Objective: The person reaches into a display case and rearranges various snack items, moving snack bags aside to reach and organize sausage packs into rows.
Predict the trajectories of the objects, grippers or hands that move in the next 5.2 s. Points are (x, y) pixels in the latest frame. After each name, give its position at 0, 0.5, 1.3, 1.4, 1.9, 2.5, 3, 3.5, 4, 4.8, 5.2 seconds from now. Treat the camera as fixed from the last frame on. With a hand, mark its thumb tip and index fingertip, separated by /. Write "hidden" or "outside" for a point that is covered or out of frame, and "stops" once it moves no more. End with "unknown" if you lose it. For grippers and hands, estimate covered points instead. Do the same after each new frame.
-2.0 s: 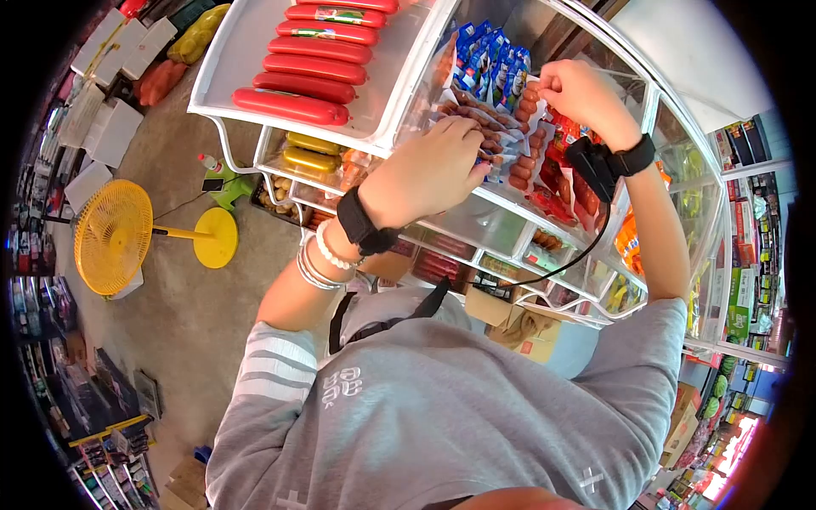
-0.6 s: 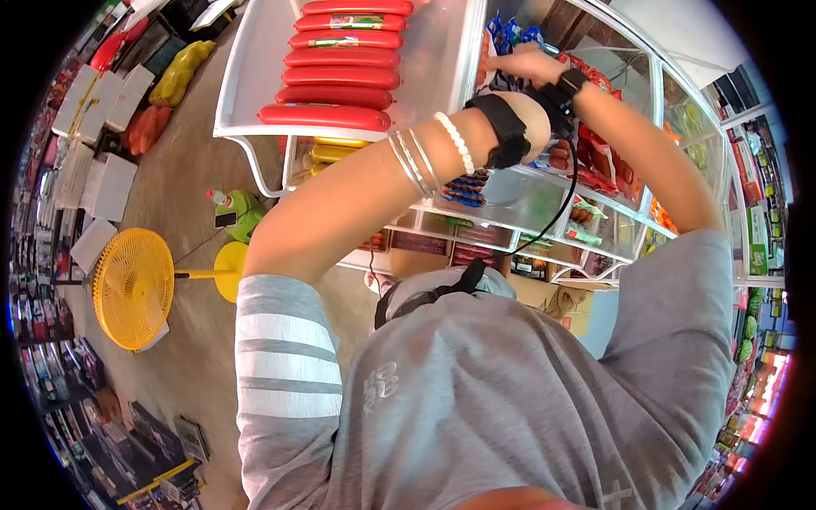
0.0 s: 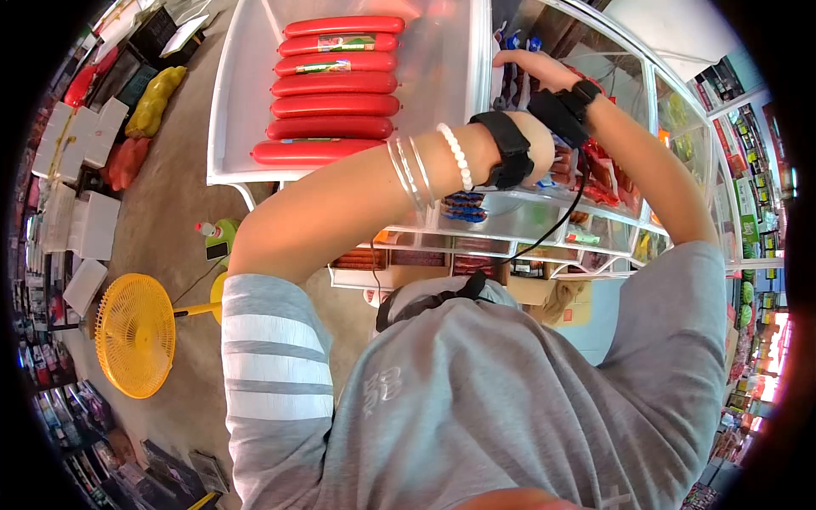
bunch of blue sausage packs: hidden (532, 152) hidden hidden hidden (533, 138) (532, 149) (517, 145) stops
blue and white sausage pack: (497, 73) (507, 65) (504, 58) (507, 63) (507, 62) (519, 44) (510, 71) (536, 64) (538, 80) (526, 86) (526, 86)
blue and white sausage pack: hidden hidden hidden hidden hidden (556, 125) (556, 125) (556, 125) (562, 104) (543, 75) (527, 68)
left hand: (519, 169)/(512, 162) (518, 170)/(529, 140) (517, 176)/(526, 145) (520, 171)/(530, 135) (513, 159)/(524, 136) (517, 168)/(520, 144) (514, 170)/(519, 140) (541, 151)/(559, 107) (561, 84)/(535, 58) (560, 77)/(536, 54) (506, 50)/(498, 38)
right hand: (492, 60)/(497, 66) (499, 47)/(503, 68) (485, 65)/(524, 53) (484, 59)/(502, 64) (481, 61)/(504, 70) (531, 63)/(531, 24) (513, 95)/(501, 41) (560, 53)/(554, 37) (570, 92)/(576, 85) (542, 56)/(533, 49) (544, 83)/(540, 67)

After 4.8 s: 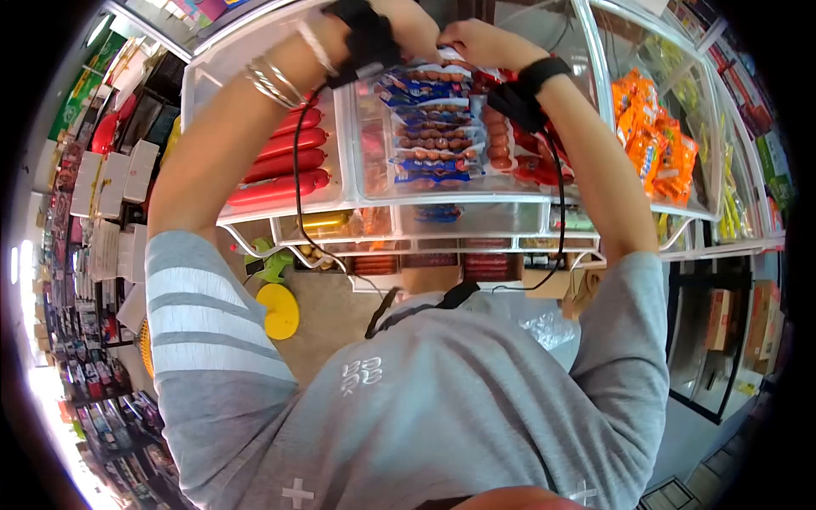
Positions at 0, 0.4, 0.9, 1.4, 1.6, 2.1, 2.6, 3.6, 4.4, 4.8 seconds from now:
bunch of blue sausage packs: (435, 144) (435, 144) (435, 144) (435, 144) (435, 144) (435, 144) (435, 144) (435, 144) (414, 155) (425, 146)
blue and white sausage pack: (446, 59) (431, 57) (430, 53) (431, 62) (431, 62) (431, 62) hidden hidden hidden hidden
blue and white sausage pack: (497, 138) (497, 138) (497, 138) (494, 145) (483, 134) (405, 16) (391, 47) (344, 56) stops
left hand: (434, 58)/(412, 43) (397, 49)/(392, 39) (403, 49)/(399, 27) (417, 58)/(406, 44) (401, 48)/(407, 47) (388, 51)/(400, 49) (359, 99)/(395, 82) (334, 39)/(340, 38) stops
right hand: (450, 37)/(442, 33) (453, 66)/(450, 50) (456, 47)/(450, 31) (486, 109)/(487, 96) (484, 103)/(483, 95) (433, 11)/(423, 10) (423, 36)/(399, 30) (425, 72)/(464, 59) (423, 146)/(422, 148) (486, 30)/(513, 28)

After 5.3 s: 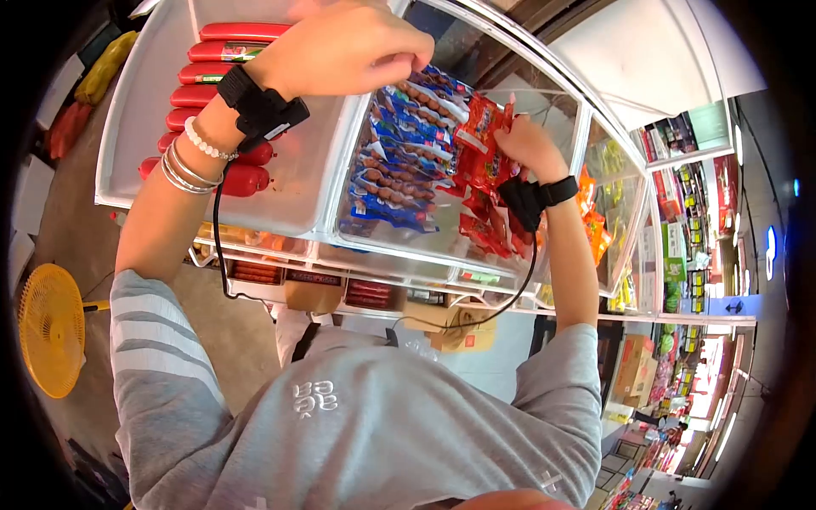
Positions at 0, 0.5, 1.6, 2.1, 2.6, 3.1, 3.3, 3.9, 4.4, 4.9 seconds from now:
stack of red and white sausage packs: (510, 127) (543, 91) (444, 43) (411, 32) (448, 69) (424, 61) (409, 60) (407, 58) (402, 49) (393, 47)
red and white sausage pack: (482, 124) (482, 124) (486, 124) (547, 71) (461, 80) hidden hidden hidden hidden hidden
red and white sausage pack: hidden hidden hidden (477, 164) (477, 164) (477, 164) (486, 159) (499, 136) (432, 31) hidden
left hand: (412, 63)/(413, 59) (431, 27)/(446, 10) (462, 63)/(459, 50) (448, 46)/(442, 38) (448, 40)/(449, 50) (459, 88)/(458, 40) (468, 70)/(477, 37) (457, 64)/(469, 45) (426, 29)/(438, 28) (443, 20)/(473, 37)
right hand: (499, 125)/(515, 131) (551, 83)/(541, 58) (491, 100)/(493, 90) (558, 61)/(561, 70) (506, 60)/(488, 41) (501, 63)/(490, 84) (485, 124)/(496, 107) (519, 132)/(522, 109) (469, 80)/(457, 40) (436, 114)/(451, 36)

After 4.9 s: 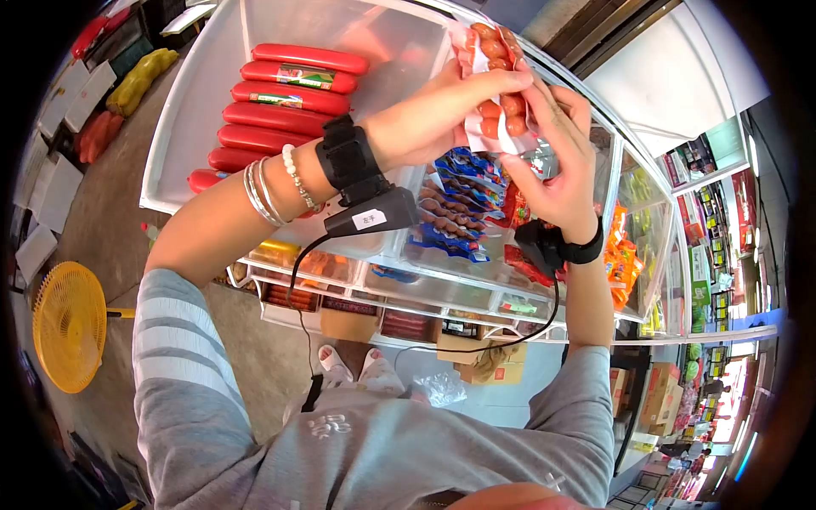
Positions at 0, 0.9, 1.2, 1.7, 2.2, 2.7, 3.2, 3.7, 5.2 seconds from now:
stack of red and white sausage packs: (493, 87) (502, 81) (508, 89) (507, 107) (514, 96) (490, 80) (497, 71) (494, 68) (555, 101)
red and white sausage pack: hidden hidden (518, 196) (517, 188) (614, 127) (489, 190) (463, 255) (435, 239) hidden
left hand: (516, 63)/(535, 78) (535, 92)/(503, 47) (533, 95)/(540, 74) (517, 57)/(539, 61) (520, 84)/(529, 88) (511, 70)/(523, 74) (502, 49)/(513, 41) (513, 58)/(518, 38) (550, 31)/outside
right hand: (505, 148)/(523, 79) (542, 106)/(521, 67) (548, 103)/(522, 73) (517, 190)/(524, 176) (611, 125)/(635, 109) (556, 115)/(539, 85) (501, 217)/(493, 160) (464, 249)/(434, 224) (614, 100)/(574, 65)

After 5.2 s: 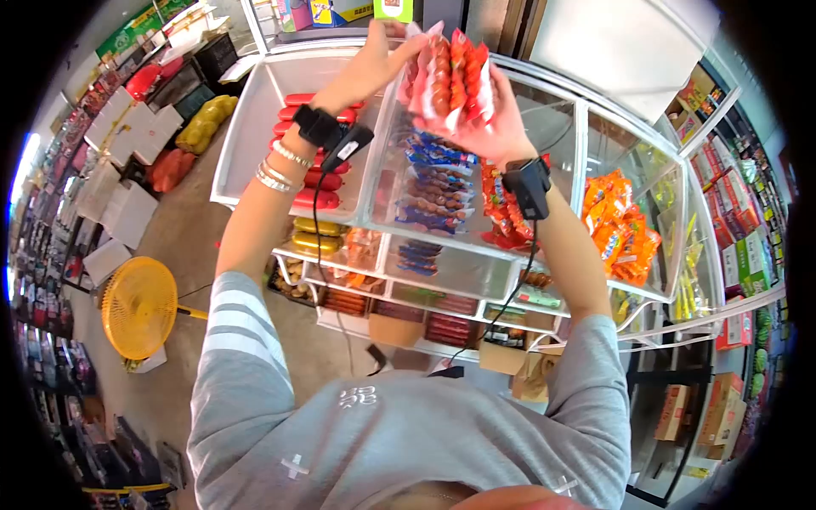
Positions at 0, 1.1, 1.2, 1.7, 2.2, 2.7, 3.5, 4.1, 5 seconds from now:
stack of red and white sausage packs: (447, 82) (461, 372) (458, 375) (458, 385) (475, 375) (532, 364) (536, 372) (577, 341) (568, 212)
red and white sausage pack: hidden (513, 243) (513, 243) (513, 243) (513, 243) (537, 235) (526, 240) (528, 185) (501, 153)
red and white sausage pack: hidden (501, 186) (501, 186) (501, 186) (501, 186) (501, 186) (501, 186) (501, 186) (483, 214)
left hand: (418, 37)/(400, 19) (463, 350)/(474, 306) (464, 359)/(481, 321) (454, 378)/(484, 344) (505, 269)/(528, 234) (521, 245)/(553, 227) (495, 236)/(531, 237) (522, 162)/(551, 176) (476, 226)/(541, 206)
right hand: (491, 59)/(437, 51) (501, 340)/(462, 337) (503, 350)/(466, 348) (514, 369)/(455, 352) (505, 376)/(466, 350) (569, 365)/(524, 334) (564, 376)/(536, 348) (574, 360)/(595, 333) (574, 243)/(585, 179)

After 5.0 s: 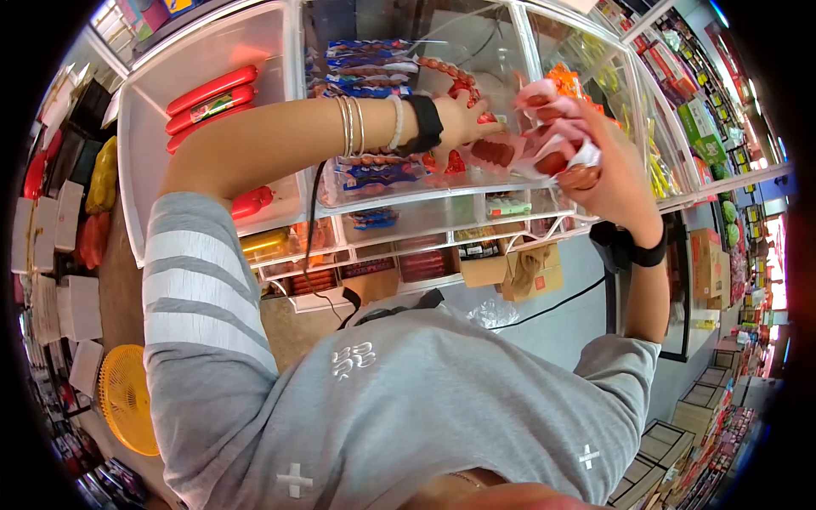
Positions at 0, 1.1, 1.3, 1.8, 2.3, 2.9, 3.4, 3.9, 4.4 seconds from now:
stack of red and white sausage packs: (556, 134) (613, 167) (613, 174) (586, 127) (453, 134) (459, 147) (442, 145) (462, 152) (463, 155)
red and white sausage pack: (453, 79) (457, 55) stops
red and white sausage pack: (444, 150) (452, 72) stops
red and white sausage pack: (492, 152) (492, 152) (501, 151) (481, 142) (462, 95) (460, 100) (456, 101) (471, 91) (471, 91)
left hand: (435, 163)/(499, 122) (460, 124)/(486, 102) (482, 168)/(496, 128) (481, 142)/(479, 119) (466, 99)/(446, 95) (461, 96)/(445, 99) (459, 99)/(446, 95) (446, 146)/(460, 130) (443, 141)/(463, 128)
right hand: (567, 165)/(571, 96) (585, 204)/(628, 158) (585, 204)/(627, 154) (557, 166)/(605, 107) (460, 151)/(438, 110) (478, 164)/(463, 129) (462, 176)/(472, 161) (494, 166)/(500, 156) (485, 171)/(487, 160)

